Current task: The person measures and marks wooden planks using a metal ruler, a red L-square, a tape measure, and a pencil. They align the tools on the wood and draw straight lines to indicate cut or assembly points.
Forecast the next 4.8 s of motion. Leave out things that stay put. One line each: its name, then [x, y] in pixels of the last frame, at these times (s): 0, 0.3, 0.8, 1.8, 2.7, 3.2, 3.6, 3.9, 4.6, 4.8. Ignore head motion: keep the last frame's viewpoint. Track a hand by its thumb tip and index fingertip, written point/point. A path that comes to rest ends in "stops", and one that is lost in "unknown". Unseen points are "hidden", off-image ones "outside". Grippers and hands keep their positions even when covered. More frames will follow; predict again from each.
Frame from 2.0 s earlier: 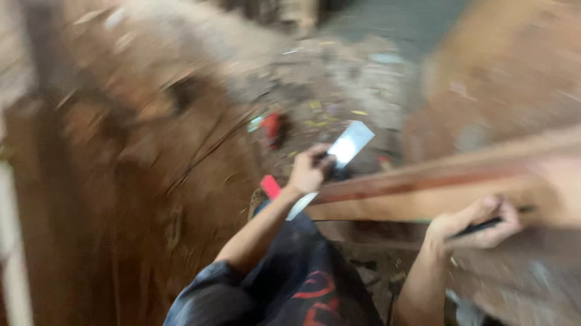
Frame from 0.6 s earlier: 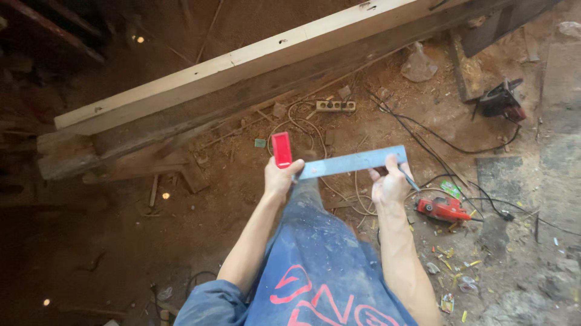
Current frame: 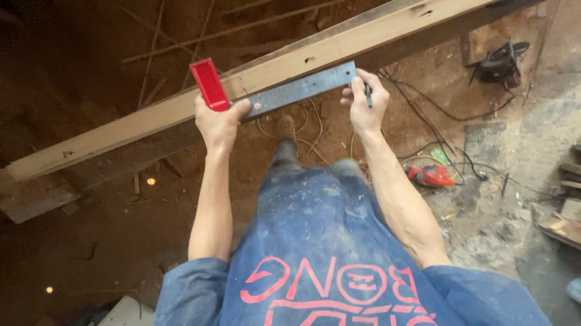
metal L-square with red handle: [268, 100] [260, 90] [263, 91] [260, 86] stops
dark pencil: [368, 94] [361, 83] [400, 70] [400, 54] [382, 48] [349, 24] [348, 22] [348, 23] [348, 22] [354, 19]
left hand: [248, 102]/[221, 96] [238, 89]/[212, 86] [238, 91]/[210, 87] [233, 87]/[203, 81] [234, 88]/[206, 83] stops
right hand: [356, 77]/[354, 70] [346, 68]/[346, 61] [404, 57]/[389, 50] [373, 44]/[378, 42] [354, 46]/[356, 39] [324, 43]/[324, 41] [325, 43]/[325, 40] [324, 43]/[324, 41] [327, 41]/[326, 40] [331, 39]/[329, 37]

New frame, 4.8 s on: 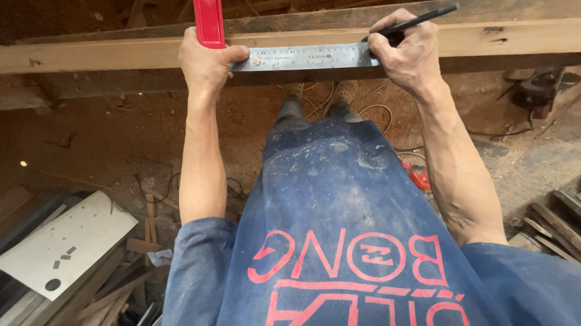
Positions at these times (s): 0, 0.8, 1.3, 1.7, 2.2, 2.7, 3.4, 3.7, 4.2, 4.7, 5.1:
metal L-square with red handle: [278, 58] [277, 58] [279, 58] [279, 57] [278, 56] [328, 21] [343, 9] [343, 11] stops
dark pencil: [411, 23] [410, 21] [431, 24] [430, 24] [430, 23] [365, 76] [370, 74] [406, 97] [380, 109] [369, 86] [379, 91]
left hand: [244, 48]/[216, 37] [245, 49]/[217, 37] [245, 49]/[215, 33] [245, 49]/[216, 32] [242, 47]/[214, 30] [320, 83]/[325, 93] [298, 91]/[337, 66] stops
right hand: [375, 36]/[374, 32] [376, 33]/[375, 31] [395, 37]/[393, 32] [393, 37]/[392, 34] [395, 34]/[393, 32] [337, 92]/[346, 100] [337, 77]/[343, 97] [392, 95]/[374, 93] [372, 92]/[373, 86] [363, 67]/[369, 59] [371, 73]/[373, 66]

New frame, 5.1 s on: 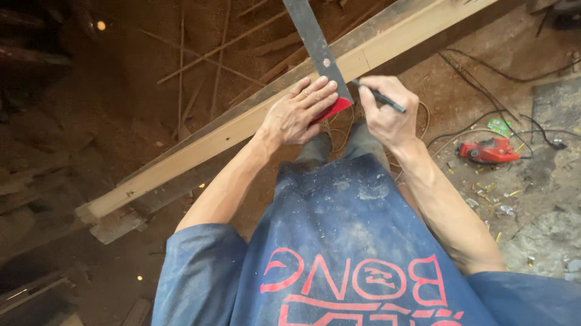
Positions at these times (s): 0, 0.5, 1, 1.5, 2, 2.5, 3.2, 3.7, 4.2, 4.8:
metal L-square with red handle: [322, 54] [323, 55] [327, 52] [327, 53] [327, 53] [326, 52] [343, 42] stops
dark pencil: [379, 96] [395, 99] [398, 102] [385, 100] [384, 88] [377, 78] [424, 92] [393, 97] [393, 98] [410, 82]
left hand: [316, 127]/[336, 92] [316, 127]/[335, 93] [321, 124]/[340, 90] [320, 122]/[340, 90] [322, 123]/[341, 90] [321, 126]/[339, 91] [335, 114]/[357, 81] [334, 116]/[354, 84] stops
right hand: [364, 86]/[362, 80] [379, 92]/[380, 87] [382, 91]/[382, 88] [371, 90]/[369, 86] [367, 77]/[367, 72] [359, 74]/[356, 70] [412, 79]/[408, 78] [381, 87]/[376, 83] [380, 88]/[374, 84] [396, 68]/[392, 66]

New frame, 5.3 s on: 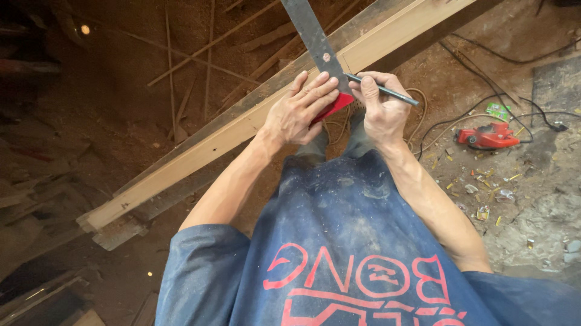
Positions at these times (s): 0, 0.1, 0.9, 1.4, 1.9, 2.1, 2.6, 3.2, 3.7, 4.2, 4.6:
metal L-square with red handle: [321, 50] [321, 50] [323, 49] [322, 46] [352, 54] [384, 27] outside outside outside stops
dark pencil: [381, 89] [380, 90] [376, 73] [389, 79] [425, 66] [445, 62] outside [521, 23] [501, 57] [308, 189] [284, 179]
black and yellow tape measure: hidden hidden hidden hidden outside outside outside outside [454, 90] [290, 207] [264, 202]
left hand: [317, 123]/[337, 91] [317, 124]/[337, 91] [320, 125]/[337, 89] [329, 124]/[332, 87] [375, 100]/[374, 86] [437, 62]/[426, 41] [474, 41]/outside [489, 36]/outside [438, 72]/[457, 67] [266, 187]/[278, 178] [272, 201]/[273, 185]
right hand: [368, 78]/[364, 76] [368, 78]/[364, 76] [354, 65]/[354, 62] [352, 94]/[372, 99] [410, 61]/[415, 54] [429, 51]/[435, 43] outside/[512, 12] outside [475, 87]/[475, 84] [291, 209]/[308, 200] [276, 201]/[275, 194]

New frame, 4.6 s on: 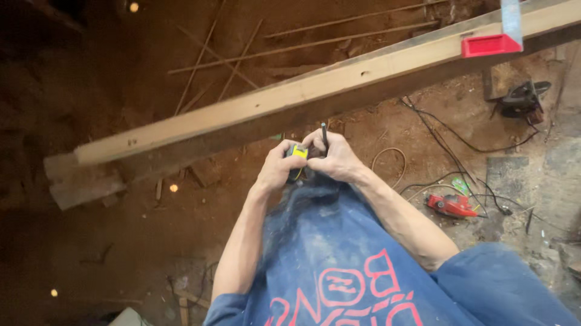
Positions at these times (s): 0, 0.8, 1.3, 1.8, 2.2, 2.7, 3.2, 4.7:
dark pencil: [325, 139] [419, 75] [410, 71] [411, 69] [412, 65] [413, 67] [411, 62] [409, 62]
black and yellow tape measure: [296, 159] [278, 107] [281, 104] [281, 103] [280, 105] [279, 104] [254, 113] [224, 124]
left hand: [304, 160]/[305, 150] [302, 92]/[293, 99] [307, 90]/[296, 97] [307, 90]/[295, 95] [306, 90]/[291, 97] [305, 88]/[293, 96] [278, 100]/[265, 109] [249, 108]/[238, 114]
right hand: [308, 161]/[311, 151] [386, 72]/[400, 83] [382, 68]/[393, 81] stops

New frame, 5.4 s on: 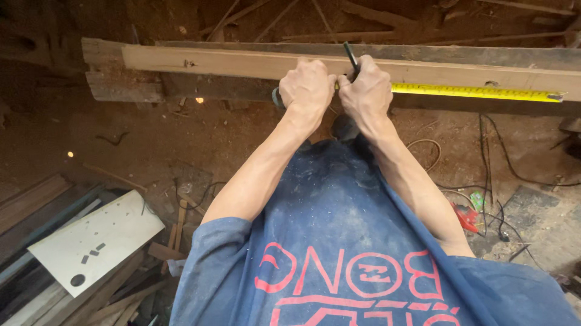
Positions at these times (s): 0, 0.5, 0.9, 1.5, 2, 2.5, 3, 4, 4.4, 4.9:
dark pencil: [352, 60] [347, 61] [365, 62] [380, 61] [363, 51] [208, 58] [226, 62] [220, 62] [217, 62] [212, 62]
black and yellow tape measure: [300, 91] [297, 92] [182, 87] [146, 80] [139, 78] stops
left hand: [335, 79]/[316, 76] [334, 78]/[316, 76] [209, 72]/[197, 73] [161, 66]/[151, 69] stops
right hand: [340, 75]/[355, 74] [346, 74]/[354, 66] [358, 78]/[367, 76] [360, 79]/[371, 85] [339, 74]/[350, 68] [192, 55]/[195, 62] [204, 65]/[205, 62] [198, 66]/[199, 65] [195, 66]/[196, 64] [190, 67]/[192, 63]

